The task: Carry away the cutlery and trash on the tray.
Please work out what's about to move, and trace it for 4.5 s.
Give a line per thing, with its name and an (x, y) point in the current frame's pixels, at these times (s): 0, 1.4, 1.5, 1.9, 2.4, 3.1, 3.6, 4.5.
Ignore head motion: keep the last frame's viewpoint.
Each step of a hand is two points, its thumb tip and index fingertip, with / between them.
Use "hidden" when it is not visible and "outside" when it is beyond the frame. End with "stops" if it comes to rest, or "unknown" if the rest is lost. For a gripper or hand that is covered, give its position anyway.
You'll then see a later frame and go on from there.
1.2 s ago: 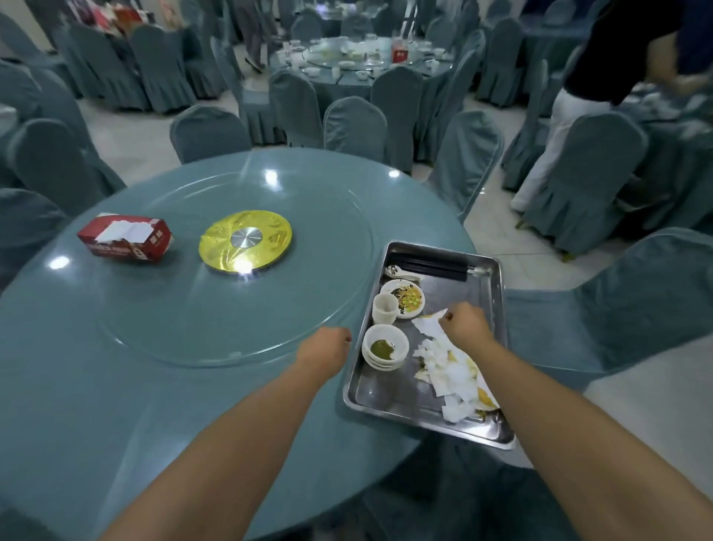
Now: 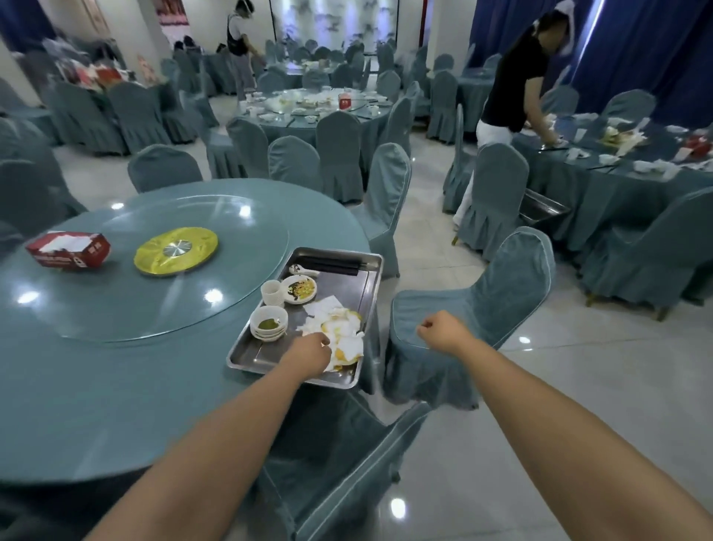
steel tray with dishes and used napkins: (310, 313) (310, 313) (310, 313) (326, 314) (328, 326) (329, 329) (325, 331) (311, 396)
left hand: (323, 347)/(326, 342) (326, 280)/(322, 286) (314, 287)/(312, 296) (264, 313)/(277, 327) (254, 353)/(271, 353) (253, 352)/(274, 360) (262, 353)/(291, 369) (360, 483)/(392, 491)
right hand: (424, 330)/(430, 339) (384, 231)/(391, 235) (378, 233)/(383, 233) (336, 232)/(344, 243) (320, 233)/(327, 246) (323, 235)/(333, 249) (309, 229)/(322, 245) (259, 254)/(283, 271)

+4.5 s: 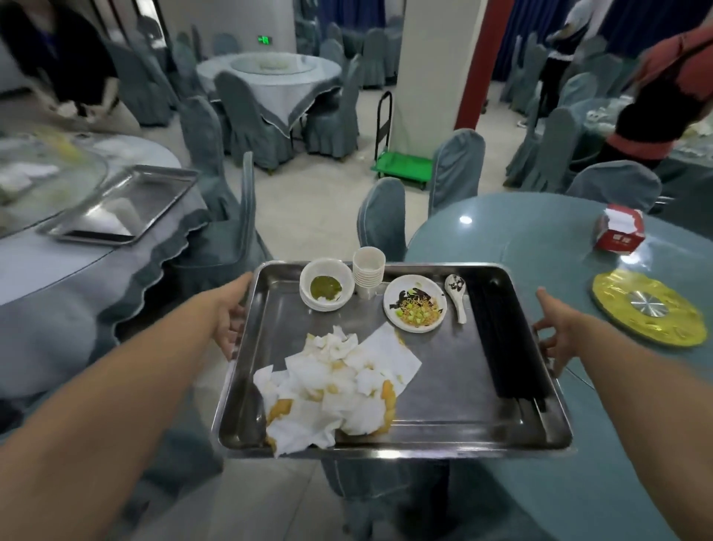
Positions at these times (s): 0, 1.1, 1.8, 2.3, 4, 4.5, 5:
steel tray with dishes and used napkins: (388, 355) outside outside hidden hidden hidden hidden
left hand: (264, 272)/(262, 320) outside unknown
right hand: (534, 291)/(528, 334) (86, 343)/(140, 385) outside unknown

